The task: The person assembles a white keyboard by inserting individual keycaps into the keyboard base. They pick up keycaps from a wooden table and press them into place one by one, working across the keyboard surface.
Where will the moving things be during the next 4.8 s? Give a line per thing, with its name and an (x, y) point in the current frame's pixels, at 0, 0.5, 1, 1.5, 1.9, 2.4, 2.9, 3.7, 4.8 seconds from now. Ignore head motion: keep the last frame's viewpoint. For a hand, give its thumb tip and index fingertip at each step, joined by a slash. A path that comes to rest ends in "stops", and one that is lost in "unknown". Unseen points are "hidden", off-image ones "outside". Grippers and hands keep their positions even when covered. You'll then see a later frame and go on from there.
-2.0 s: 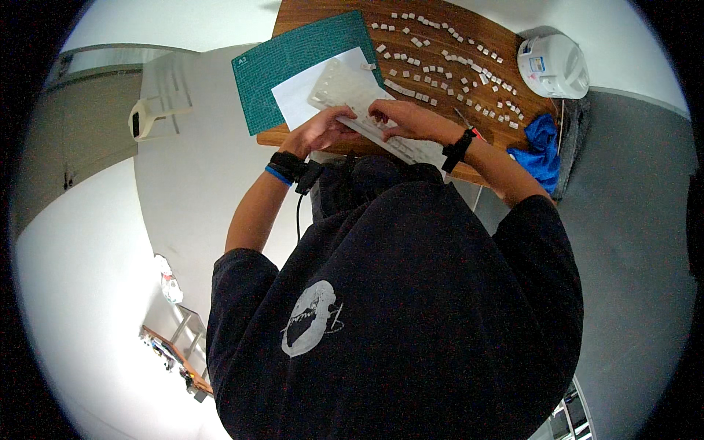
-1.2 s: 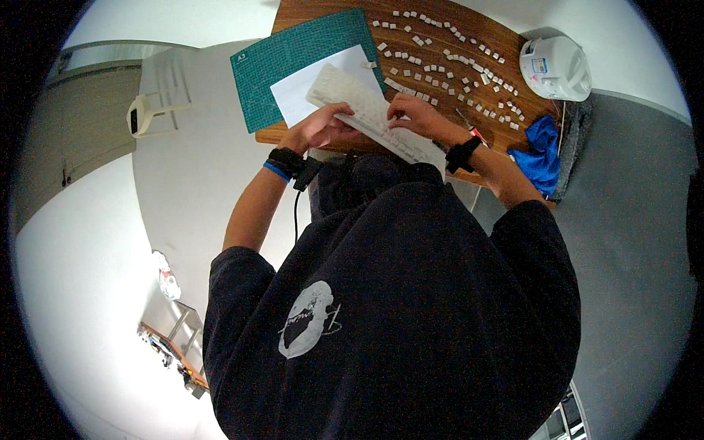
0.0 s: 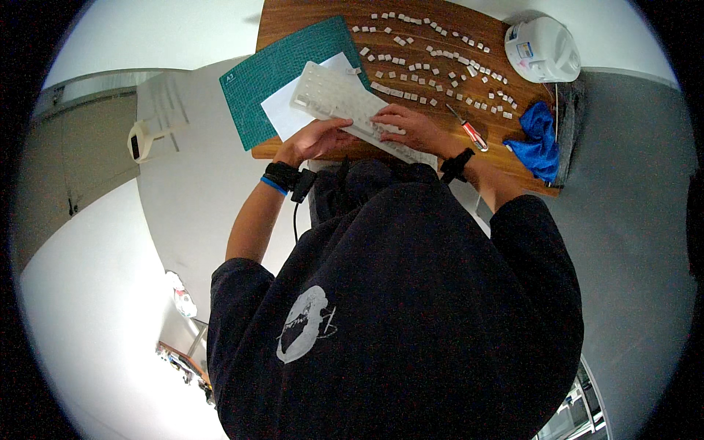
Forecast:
white keyboard: (365, 117) (365, 119) (364, 121) (363, 116) (362, 116) (359, 106) (362, 101) (366, 99) (383, 90)
small white keycap: hidden hidden (377, 131) (416, 104) (443, 108) stops
small white keycap: hidden hidden hidden hidden hidden hidden hidden (382, 126) (451, 117)
left hand: (348, 127)/(354, 120) (357, 123)/(359, 122) (361, 122)/(362, 123) (352, 121)/(355, 119) (348, 121)/(354, 120) (344, 116)/(355, 115) (354, 109)/(360, 107) (369, 114)/(368, 110) (376, 90)/(376, 93)
right hand: (385, 137)/(374, 120) (380, 144)/(371, 129) (375, 138)/(378, 127) (417, 108)/(419, 105) (443, 115)/(445, 112) (437, 107)/(440, 102) (384, 135)/(375, 118) (383, 136)/(386, 125) (453, 122)/(454, 122)

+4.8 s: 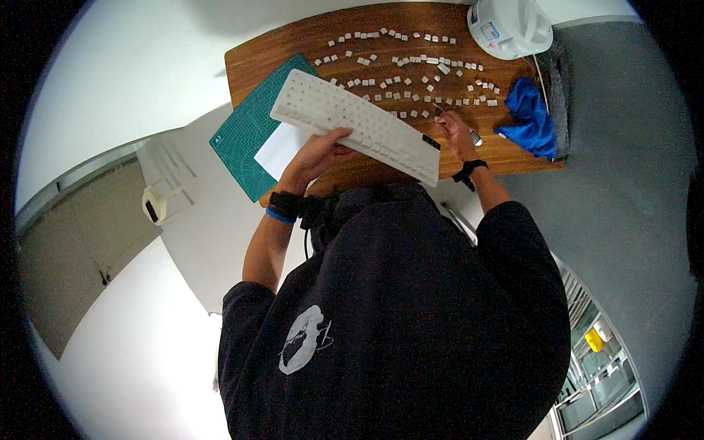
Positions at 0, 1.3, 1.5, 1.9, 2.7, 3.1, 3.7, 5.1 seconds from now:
white keyboard: (356, 124) (374, 124) (374, 121) (368, 123) (359, 127) (347, 120) (347, 127) (355, 132)
small white keycap: hidden (390, 141) (392, 140) (401, 123) (447, 121) stops
left hand: (348, 128)/(352, 127) (378, 127)/(381, 130) (379, 126)/(382, 129) (369, 124)/(372, 124) (354, 128)/(354, 118) (346, 128)/(352, 119) (343, 130)/(351, 121) (354, 134)/(363, 132)
right hand: (439, 125)/(440, 123) (387, 153)/(388, 136) (388, 153)/(391, 134) (399, 131)/(401, 124) (447, 124)/(451, 121) (438, 117)/(440, 111) (387, 165)/(368, 148) (393, 169)/(383, 152)

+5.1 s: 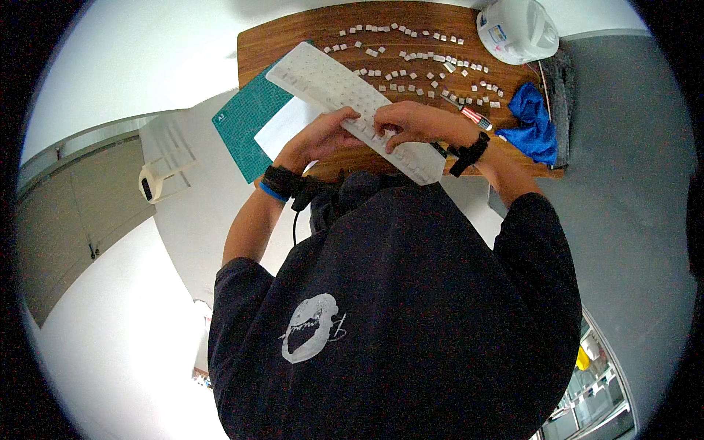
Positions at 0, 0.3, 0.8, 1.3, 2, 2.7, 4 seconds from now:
white keyboard: (357, 111) (356, 115) (352, 118) (350, 116) (322, 105) (296, 91) (321, 103)
wide white keycap: (385, 139) (393, 131) (454, 117) (463, 114) stops
left hand: (356, 112)/(365, 113) (352, 114)/(361, 113) (339, 116)/(349, 115) (335, 115)/(346, 113) (311, 103)/(325, 96) (320, 113)/(322, 102) (334, 119)/(338, 113)
right hand: (392, 151)/(383, 133) (393, 141)/(391, 128) (461, 114)/(464, 111) (468, 119)/(470, 115) (390, 132)/(374, 121) (353, 127)/(333, 125) (352, 142)/(350, 134)

